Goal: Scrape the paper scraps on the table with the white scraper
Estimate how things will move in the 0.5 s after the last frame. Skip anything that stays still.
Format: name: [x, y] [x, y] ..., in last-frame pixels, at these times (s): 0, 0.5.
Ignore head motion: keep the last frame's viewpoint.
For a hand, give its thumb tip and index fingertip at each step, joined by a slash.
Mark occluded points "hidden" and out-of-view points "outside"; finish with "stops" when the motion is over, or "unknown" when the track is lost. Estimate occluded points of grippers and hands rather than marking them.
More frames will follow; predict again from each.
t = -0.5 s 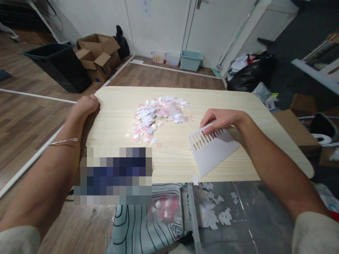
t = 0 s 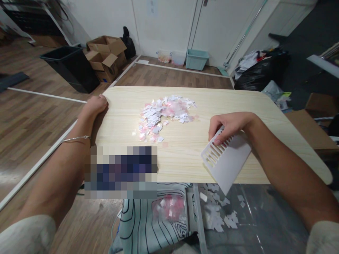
white slotted plastic scraper: [226, 159] [199, 130]
right hand: [215, 144]/[215, 145] [194, 116]/[200, 118]

